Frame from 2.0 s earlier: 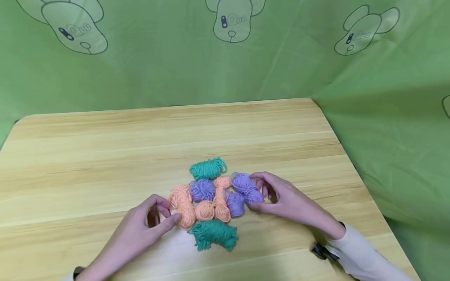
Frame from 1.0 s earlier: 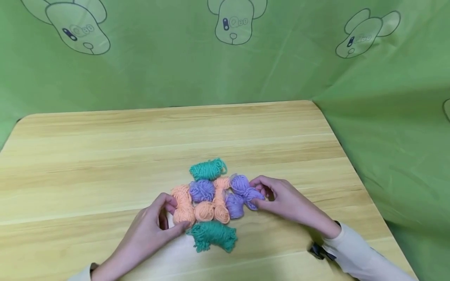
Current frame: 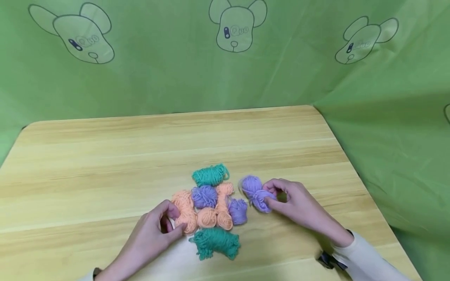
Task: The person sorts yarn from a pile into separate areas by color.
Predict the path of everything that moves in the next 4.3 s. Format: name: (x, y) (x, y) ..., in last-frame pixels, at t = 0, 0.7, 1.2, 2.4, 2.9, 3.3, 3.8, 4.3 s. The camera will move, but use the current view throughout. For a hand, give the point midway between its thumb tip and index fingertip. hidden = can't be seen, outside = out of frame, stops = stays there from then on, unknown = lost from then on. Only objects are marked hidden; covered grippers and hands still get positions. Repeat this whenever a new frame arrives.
large two-lobed purple yarn skein: (257, 194) (274, 187) (286, 181) (312, 174) (318, 174) stops
left hand: (194, 223) (195, 222) (195, 223) (195, 222) (195, 222) (193, 223) (192, 222) (185, 217)
right hand: (274, 197) (288, 192) (300, 187) (328, 178) (334, 177) (335, 180) (336, 175) (337, 169)

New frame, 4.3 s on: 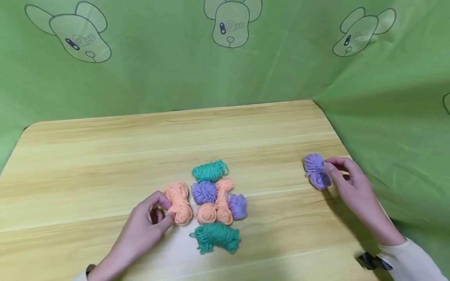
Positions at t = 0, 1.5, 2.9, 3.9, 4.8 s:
large two-lobed peach yarn skein: (179, 203) (137, 189) (109, 201) stops
left hand: (185, 213) (146, 198) (116, 210) (111, 211) (110, 204)
right hand: (336, 163) (278, 175) (251, 204) stops

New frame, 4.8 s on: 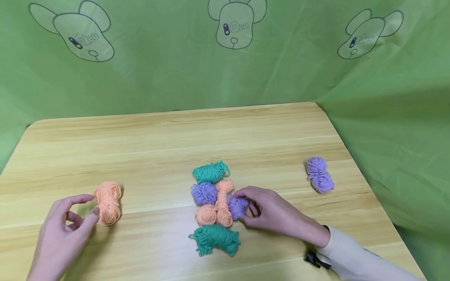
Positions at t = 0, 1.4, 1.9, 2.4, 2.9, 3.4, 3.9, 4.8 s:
small purple yarn ball: (238, 207) (263, 187) (279, 180) (289, 176) (299, 176) (305, 176) stops
left hand: (110, 203) (174, 202) (193, 206) (207, 211) (212, 213) (216, 213) (220, 212) (219, 218)
right hand: (248, 206) (274, 187) (289, 181) (299, 177) (308, 177) (315, 175) stops

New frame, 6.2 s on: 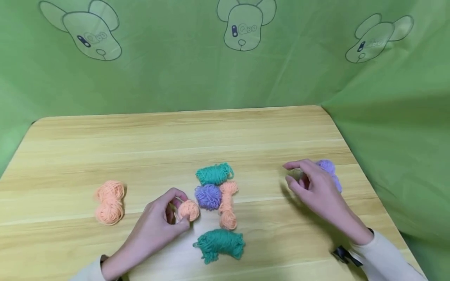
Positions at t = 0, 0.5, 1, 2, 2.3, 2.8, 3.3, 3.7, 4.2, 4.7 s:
small peach yarn ball: (188, 211) (174, 205) (157, 197) (132, 191) (128, 192) (129, 196) (131, 198) stops
left hand: (200, 211) (185, 206) (169, 198) (145, 192) (140, 193) (141, 195) (143, 197) (143, 198) (145, 195) (156, 195)
right hand: (296, 173) (277, 170) (252, 177) (227, 195) (223, 195) (219, 196) (220, 196) (221, 194) (224, 195) (227, 193)

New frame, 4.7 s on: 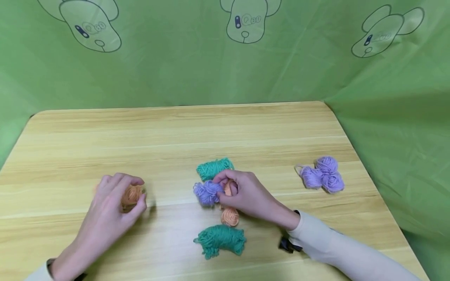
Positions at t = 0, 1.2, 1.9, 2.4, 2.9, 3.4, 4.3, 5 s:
loosely wound purple yarn bundle: (208, 193) (243, 174) (274, 165) (296, 161) (312, 162) stops
thin peach yarn skein: (229, 211) (229, 211) (229, 211) (229, 211) (235, 199) (235, 199) (238, 198) (239, 198)
left hand: (156, 191) (210, 197) (229, 207) (242, 206) (245, 211) (236, 211) (238, 207) (234, 205)
right hand: (228, 189) (261, 173) (289, 164) (312, 161) (328, 162) (329, 164) (328, 161) (325, 158)

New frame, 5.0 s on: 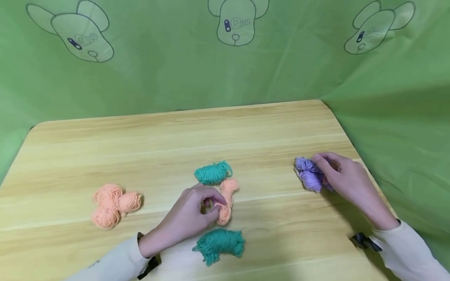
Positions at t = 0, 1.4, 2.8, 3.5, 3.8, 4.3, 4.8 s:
thin peach yarn skein: (226, 202) (187, 209) (140, 216) (131, 219) stops
large shaggy green yarn skein: (220, 245) (220, 245) (220, 245) (219, 245) (219, 244) (218, 243) (214, 233)
left hand: (232, 208) (192, 216) (144, 225) (128, 225) (127, 223) (129, 221) (151, 197)
right hand: (323, 157) (302, 153) (247, 213) (233, 240) (232, 237) (233, 237) (230, 226)

